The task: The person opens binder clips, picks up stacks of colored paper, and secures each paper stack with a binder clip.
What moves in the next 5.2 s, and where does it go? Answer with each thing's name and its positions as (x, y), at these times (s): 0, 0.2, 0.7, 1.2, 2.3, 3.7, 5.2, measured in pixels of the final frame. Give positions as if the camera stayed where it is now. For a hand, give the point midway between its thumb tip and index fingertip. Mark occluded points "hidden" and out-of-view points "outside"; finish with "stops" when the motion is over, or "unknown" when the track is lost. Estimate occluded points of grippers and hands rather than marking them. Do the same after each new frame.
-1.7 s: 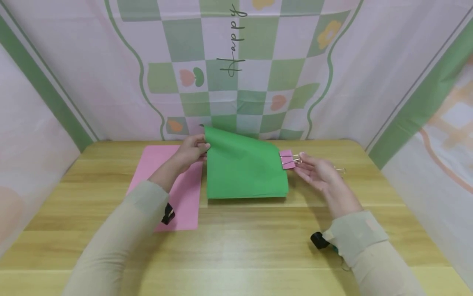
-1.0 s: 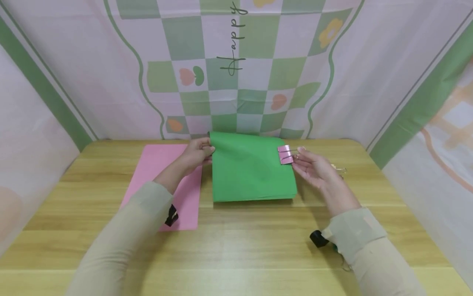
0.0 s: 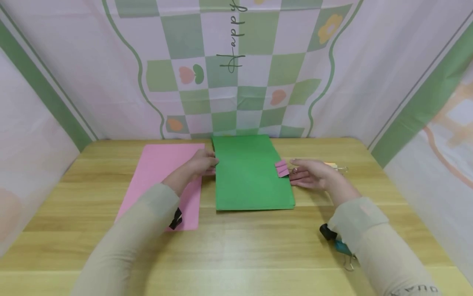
blue binder clip: (344, 247) (344, 247) (344, 247) (344, 247) (344, 247) (344, 247) (353, 236)
left hand: (226, 157) (227, 161) (228, 164) (231, 166) (219, 161) (172, 193) (169, 201)
right hand: (299, 167) (300, 168) (302, 170) (303, 171) (335, 165) (369, 185) (360, 239)

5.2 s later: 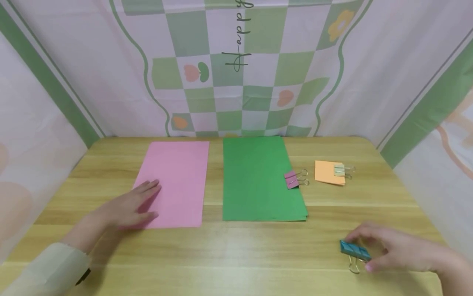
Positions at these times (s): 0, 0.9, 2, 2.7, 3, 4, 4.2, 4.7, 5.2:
blue binder clip: (355, 251) (345, 237) hidden (345, 228) (343, 224) (340, 202) (339, 200) (336, 195) (328, 188)
right hand: (365, 252) (358, 235) unknown

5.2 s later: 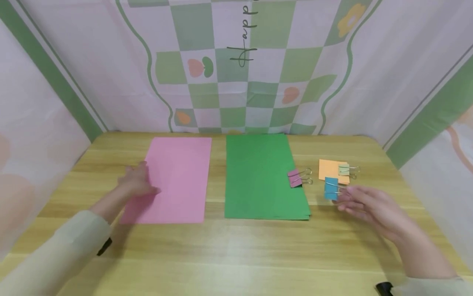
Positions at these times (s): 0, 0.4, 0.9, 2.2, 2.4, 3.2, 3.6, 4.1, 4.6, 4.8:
blue binder clip: (332, 188) (327, 184) (317, 179) (311, 173) (309, 172) (284, 167) (276, 169) (269, 164) (262, 163) (258, 164)
pink paper stack: (174, 179) (174, 179) (174, 179) (177, 180) (176, 180) (182, 181) (178, 177) (179, 172) (181, 167) (183, 164)
left hand: (161, 176) (160, 175) (160, 175) (161, 180) (156, 174) (162, 176) (161, 171) (160, 167) (161, 161) (162, 159)
right hand: (353, 192) (348, 188) (338, 183) (330, 177) (329, 175) (302, 169) (295, 170) (289, 166) (281, 165) (278, 166)

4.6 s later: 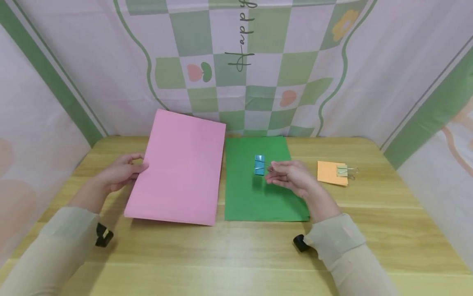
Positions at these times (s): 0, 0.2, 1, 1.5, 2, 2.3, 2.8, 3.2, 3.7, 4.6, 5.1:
blue binder clip: (259, 165) (256, 166) (247, 167) (243, 166) (240, 167) (239, 168) (237, 167) (238, 167) (229, 164) (212, 164) (205, 164)
pink paper stack: (181, 169) (183, 166) (198, 167) (200, 166) (202, 168) (202, 169) (201, 167) (200, 168) (192, 168) (177, 172) (172, 182)
left hand: (161, 163) (162, 161) (175, 161) (177, 161) (180, 162) (180, 163) (178, 164) (178, 165) (170, 166) (154, 168) (149, 171)
right hand: (279, 167) (275, 168) (266, 168) (262, 168) (259, 168) (259, 169) (257, 168) (255, 167) (255, 167) (278, 164) (307, 164)

